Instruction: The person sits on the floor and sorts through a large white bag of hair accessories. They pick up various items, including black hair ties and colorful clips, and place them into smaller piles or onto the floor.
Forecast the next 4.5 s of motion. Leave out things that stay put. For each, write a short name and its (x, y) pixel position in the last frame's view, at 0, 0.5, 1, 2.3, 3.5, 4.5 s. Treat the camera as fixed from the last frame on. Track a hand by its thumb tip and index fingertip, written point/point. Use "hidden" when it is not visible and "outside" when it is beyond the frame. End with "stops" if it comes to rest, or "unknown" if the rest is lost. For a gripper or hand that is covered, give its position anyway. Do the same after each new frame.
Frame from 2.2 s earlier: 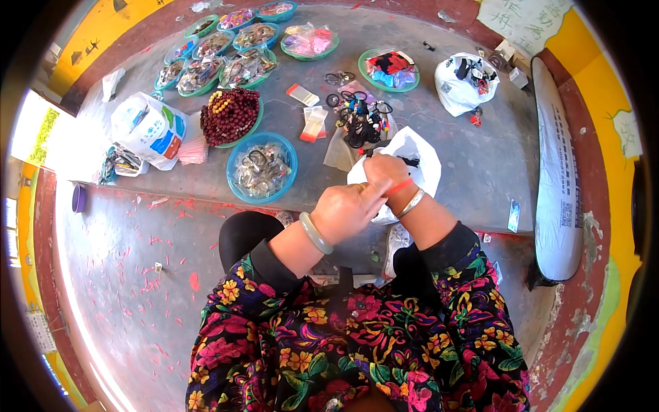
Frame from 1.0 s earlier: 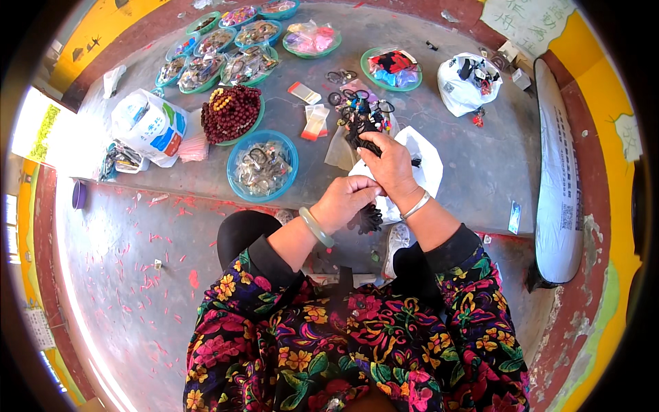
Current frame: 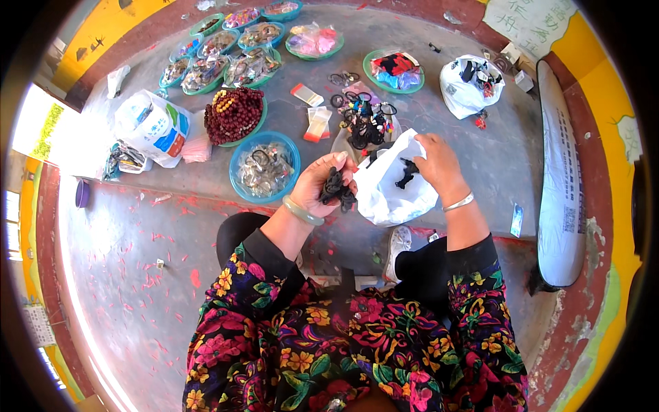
large bundle of black hair ties: (337, 190) (336, 186) (330, 187) (323, 167) (317, 171) (314, 158)
left hand: (339, 154)/(347, 166) (332, 150)/(345, 155) (327, 149)/(337, 156) (310, 137)/(316, 142) (305, 137)/(316, 140) (295, 132)/(305, 138)
right hand: (416, 154)/(416, 143) (373, 172)/(374, 168) (357, 180)/(361, 169) (353, 177)/(357, 176) (352, 182)/(353, 179) (345, 220)/(332, 198)

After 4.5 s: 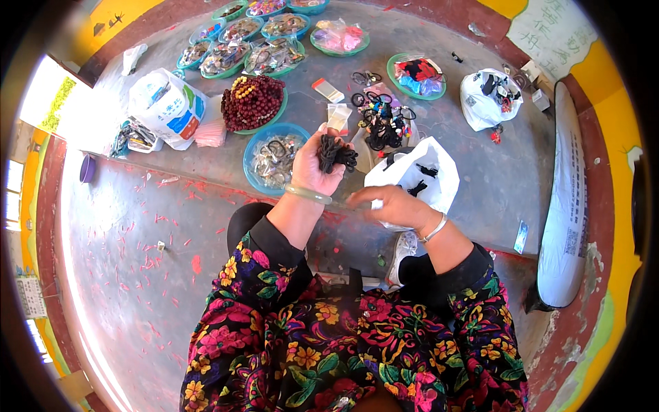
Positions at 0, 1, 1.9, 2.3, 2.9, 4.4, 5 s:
plain white tote bag: (414, 181) (414, 181) (414, 181) (405, 179) (364, 127) stops
large bundle of black hair ties: (336, 154) (370, 158) (391, 192) (410, 187) stops
knotted black hair ties: hidden hidden hidden hidden hidden (392, 107) (344, 132)
left hand: (321, 126)/(330, 133) (358, 143)/(362, 140) (376, 183)/(372, 177) (340, 146)/(341, 146) (381, 172)/(387, 169) (386, 175)/(393, 176) (389, 177)/(396, 177)
right hand: (362, 220)/(350, 196) (383, 167)/(387, 148) (397, 199)/(390, 188) (426, 162)/(420, 159) (375, 140)/(383, 138) (399, 108)/(396, 108) (407, 127)/(408, 122)

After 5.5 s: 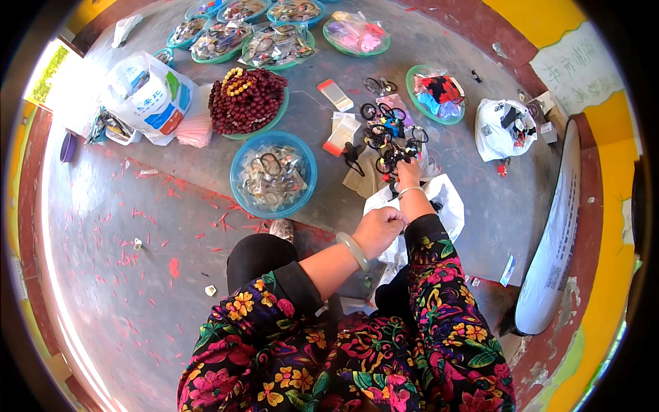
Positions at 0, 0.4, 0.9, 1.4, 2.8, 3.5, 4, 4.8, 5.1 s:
bundle of blue hair ties: (394, 125) (394, 125) (394, 125) (394, 125) (394, 125) (394, 125) (401, 138) (423, 232) (423, 232)
left hand: (403, 224)/(408, 225) (402, 224)/(406, 225) (406, 231)/(410, 231) (402, 231)/(408, 230) (407, 234)/(411, 235) (406, 248)/(407, 247) (405, 260)/(404, 259) (405, 252)/(402, 252) (403, 245)/(399, 244)
right hand: (403, 163)/(405, 159) (361, 165)/(363, 155) (419, 147)/(420, 143) (401, 141)/(404, 138) (408, 156)/(413, 152) (427, 174)/(426, 168) (399, 142)/(406, 148) (455, 219)/(454, 209) (482, 199)/(483, 196)

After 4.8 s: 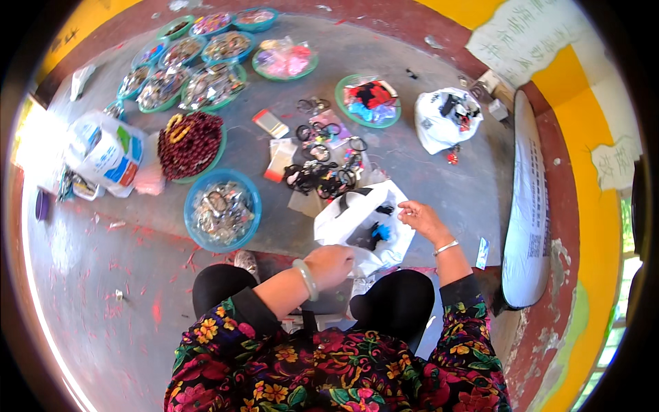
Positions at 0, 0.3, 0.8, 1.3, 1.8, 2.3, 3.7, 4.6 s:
plain white tote bag: (364, 227) (364, 227) (364, 227) (364, 227) (364, 227) (366, 228) (357, 223) (379, 237)
printed white bag full of hair accessories: (448, 118) (448, 118) (449, 118) (446, 121) (446, 178) (451, 231) (447, 238) (448, 232)
left hand: (351, 260)/(350, 261) (349, 253)/(347, 254) (333, 251)/(330, 251) (328, 259)/(328, 256) (339, 264)/(336, 261) (332, 241)/(318, 224) (320, 224)/(320, 230) (342, 241)/(333, 224)
right hand: (400, 216)/(399, 207) (430, 189)/(431, 186) (431, 142)/(447, 131) (437, 138)/(437, 139) (445, 215)/(445, 217) (432, 268)/(431, 266) (390, 250)/(389, 244) (466, 230)/(466, 231)

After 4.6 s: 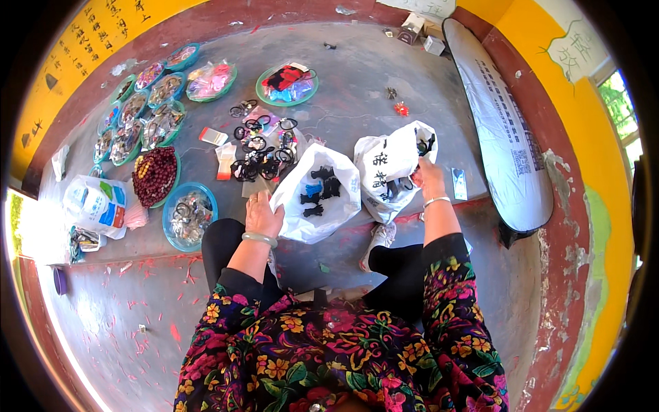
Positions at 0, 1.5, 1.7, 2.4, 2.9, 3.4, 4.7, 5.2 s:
printed white bag full of hair accessories: (394, 168) (388, 167) (393, 164) (394, 163) (390, 161) (396, 168) (397, 155) (391, 172)
left hand: (279, 207)/(266, 195) (352, 201)/(356, 195) (374, 190)/(378, 182) (380, 186)/(384, 183) (391, 216)/(397, 202) (382, 192)/(379, 189) (353, 120)/(350, 116) (328, 182)/(331, 179)
right hand: (413, 159)/(416, 162) (390, 155)/(394, 153) (393, 150)/(392, 148) (419, 166)/(416, 165) (403, 162)/(401, 162) (429, 165)/(432, 163) (444, 151)/(444, 146) (451, 179)/(447, 174)

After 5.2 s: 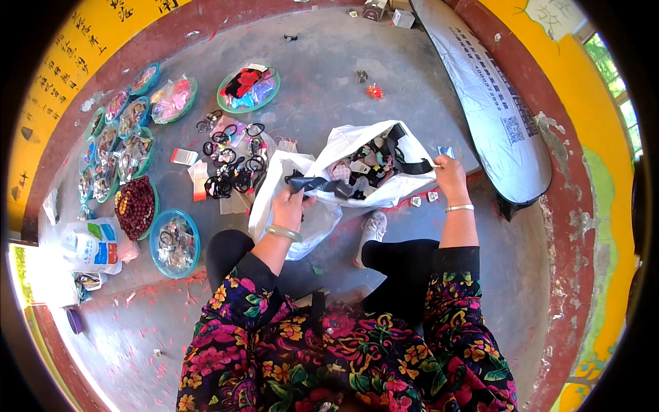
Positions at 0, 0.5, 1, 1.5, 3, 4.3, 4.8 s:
printed white bag full of hair accessories: (369, 167) (360, 176) (360, 176) (360, 178) (366, 183) stops
left hand: (302, 189)/(305, 184) (281, 183)/(288, 183) (270, 179)/(284, 167) (277, 200)/(288, 180) (317, 174)/(310, 178) (321, 177)/(313, 185) (320, 176)/(313, 182)
right hand: (438, 165)/(434, 159) (426, 175)/(421, 160) (408, 192)/(408, 186) (407, 181)/(406, 181) (363, 158)/(367, 147) (372, 174)/(371, 177) (362, 171)/(363, 172)

